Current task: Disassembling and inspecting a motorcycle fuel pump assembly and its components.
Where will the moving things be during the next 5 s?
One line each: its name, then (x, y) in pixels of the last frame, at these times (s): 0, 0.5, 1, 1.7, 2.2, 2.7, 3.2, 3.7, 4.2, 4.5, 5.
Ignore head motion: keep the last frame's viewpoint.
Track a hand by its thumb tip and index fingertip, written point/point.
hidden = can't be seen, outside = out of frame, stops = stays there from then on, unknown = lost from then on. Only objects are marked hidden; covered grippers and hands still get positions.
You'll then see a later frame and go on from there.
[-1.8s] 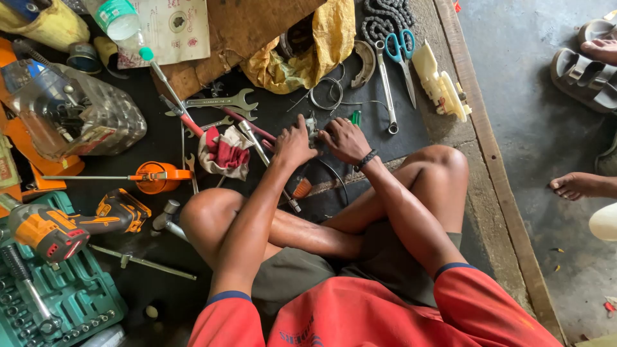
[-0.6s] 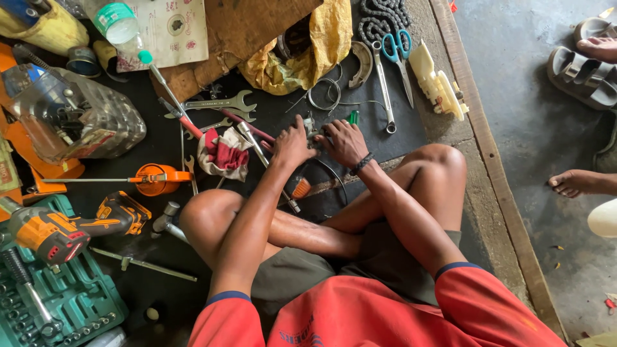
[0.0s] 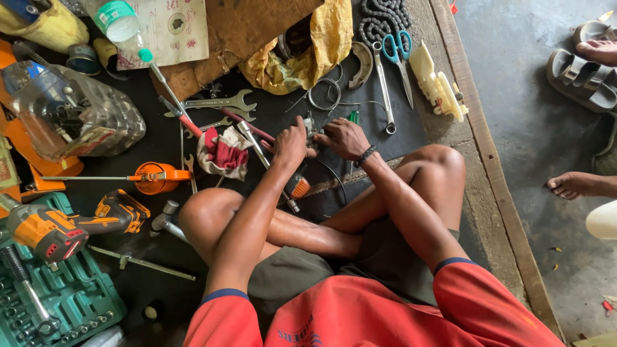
metal carburetor: (311, 131) (312, 132) (311, 132) (315, 142) (315, 146) (316, 150) (316, 151) (317, 147) (269, 120) (260, 116) (282, 104)
left hand: (314, 152)/(298, 125) (314, 153)/(296, 116) (314, 153)/(296, 120) (316, 129)/(323, 125) (325, 145)/(323, 143) (324, 145)/(323, 152) (326, 149)/(321, 156) (329, 155)/(327, 132) (244, 101)/(299, 93) (236, 99)/(294, 90) (307, 114)/(274, 85)
right hand: (316, 136)/(329, 136) (317, 135)/(332, 137) (316, 134)/(329, 138) (331, 122)/(321, 108) (334, 122)/(318, 112) (327, 128)/(331, 130) (330, 128)/(336, 136) (332, 128)/(335, 137) (378, 93)/(355, 95) (372, 98)/(353, 96) (368, 98)/(351, 97)

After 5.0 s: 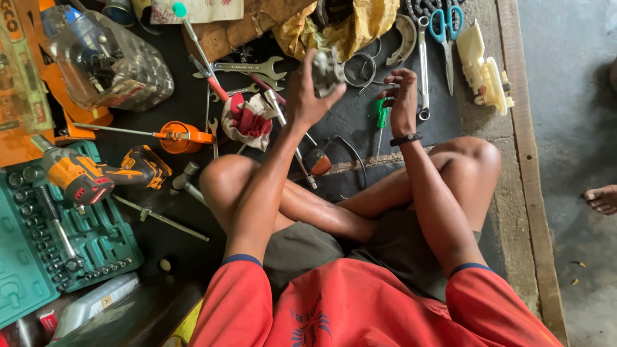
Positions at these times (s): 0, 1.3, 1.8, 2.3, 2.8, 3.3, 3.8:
metal carburetor: (326, 72) (318, 101) stops
red and white rag: (248, 120) (274, 90) (366, 97) (336, 114) (371, 92) (321, 94) (256, 138)
left hand: (344, 87)/(313, 50) (284, 76)/(269, 75) (283, 67)/(308, 44) (388, 144)/(380, 85) (382, 118)/(375, 88) (299, 73)/(310, 79) (289, 101)/(259, 75)
right hand: (414, 77)/(394, 74) (412, 72)/(390, 79) (399, 89)/(381, 82) (406, 92)/(350, 89) (434, 85)/(373, 78) (394, 112)/(321, 125) (403, 87)/(409, 85)

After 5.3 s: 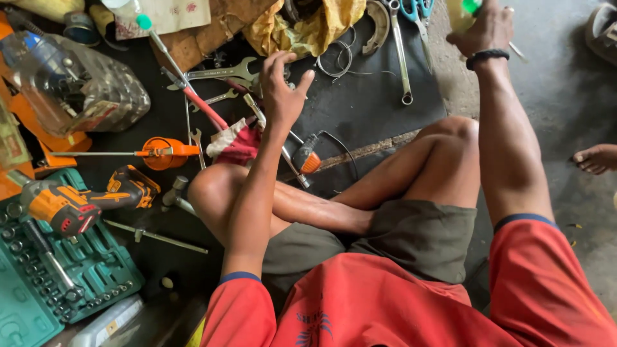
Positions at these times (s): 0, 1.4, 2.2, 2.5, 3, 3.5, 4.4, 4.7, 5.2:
white plastic fuel pump assembly: (461, 14) (303, 93) (307, 94) (307, 95) (254, 75) (269, 82) (261, 80) stops
green-handled screwdriver: (474, 8) (383, 75) (364, 77) (365, 64) (347, 88) (355, 105) stops
orange turn signal with black wire: (307, 159) (307, 159) (307, 159) (307, 159) (307, 159) (305, 170) (337, 145) (374, 35) (365, 42)
left hand: (310, 73)/(290, 56) (279, 63)/(290, 64) (282, 68)/(290, 67) (279, 69)/(287, 69) (197, 74)/(215, 64) (217, 70)/(232, 61) (204, 71)/(222, 61) stops
right hand: (449, 40)/(478, 15) (437, 57)/(403, 71) (410, 63)/(388, 64) (388, 67)/(385, 54) (344, 112)/(351, 97) (296, 162)/(299, 144) (351, 143)/(345, 130) (383, 52)/(383, 50) (328, 115)/(326, 113)

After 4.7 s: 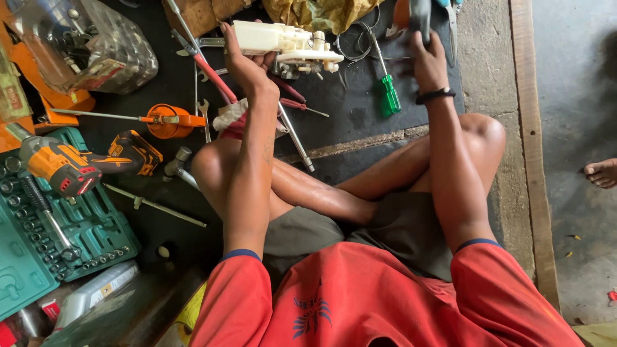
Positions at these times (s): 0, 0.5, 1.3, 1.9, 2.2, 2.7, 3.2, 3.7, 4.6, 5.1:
white plastic fuel pump assembly: (285, 45) (283, 46) (327, 76) (332, 100) (328, 90) (326, 92) (317, 93) stops
small red-handled screwdriver: (301, 106) (301, 106) (392, 77) (364, 111) (365, 102) (360, 103) (335, 104) (337, 106) (341, 106) (345, 106)
left hand: (221, 29)/(239, 21) (219, 27)/(237, 21) (291, 30)/(305, 35) (331, 55)/(321, 62) (313, 43)/(317, 49) (307, 42)/(312, 49) (292, 43)/(292, 56) (286, 54)/(291, 58) (290, 60)/(303, 66) (296, 61)/(295, 62)
right hand: (411, 36)/(411, 34) (344, 97)/(342, 94) (415, 42)/(408, 47) (359, 122)/(348, 104) (358, 113)/(349, 98) (354, 113)/(345, 101) (336, 115)/(329, 103) (335, 114)/(326, 106) (329, 108)/(335, 111) (331, 106)/(336, 109)

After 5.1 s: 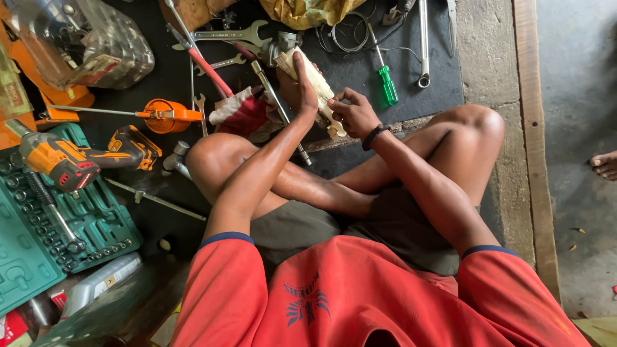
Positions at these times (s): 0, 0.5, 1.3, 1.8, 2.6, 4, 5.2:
small red-handled screwdriver: (337, 102) (362, 80) (339, 105) (338, 104) (348, 100) (348, 86) (353, 98)
left hand: (294, 55)/(294, 56) (279, 39)/(297, 45) (273, 50)/(294, 53) (273, 52)/(293, 54) (296, 45)/(286, 56) (287, 36)/(307, 51) (324, 45)/(323, 47)
right hand: (331, 101)/(336, 104) (364, 90)/(362, 77) (345, 110)/(341, 104) (342, 105)/(339, 102) (347, 99)/(342, 94) (329, 110)/(341, 97) (359, 101)/(348, 87)

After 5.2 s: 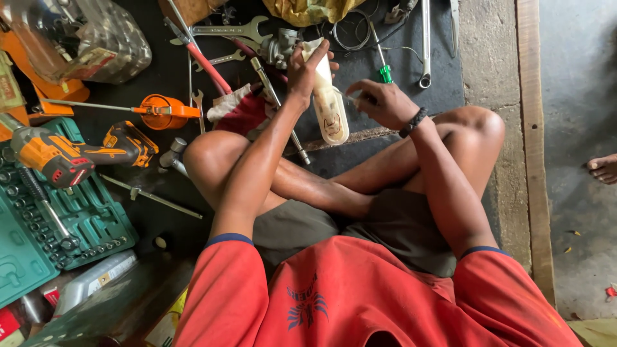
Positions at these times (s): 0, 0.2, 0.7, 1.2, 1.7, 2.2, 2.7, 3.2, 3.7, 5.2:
white plastic fuel pump assembly: (326, 94) (327, 95) (326, 93) (337, 105) (326, 134) (325, 138) (330, 137) (331, 137) (332, 135) (363, 86)
small red-handled screwdriver: (355, 98) (356, 104) (343, 103) (373, 64) (342, 94) (340, 95) (341, 90) (343, 86) (345, 81) (424, 34)
left hand: (327, 44)/(325, 46) (321, 43)/(322, 49) (316, 39)/(320, 49) (331, 58)/(354, 67) (332, 61)/(356, 105) (329, 61)/(362, 95) (333, 67)/(350, 104) (333, 70)/(351, 98) (335, 69)/(351, 98) (371, 116)/(365, 68)
right hand: (360, 101)/(350, 87) (360, 101)/(347, 96) (349, 109)/(341, 99) (361, 75)/(359, 61) (339, 107)/(346, 98) (336, 117)/(343, 99) (336, 102)/(342, 100) (336, 96)/(339, 95) (336, 92)/(340, 96) (414, 37)/(408, 33)

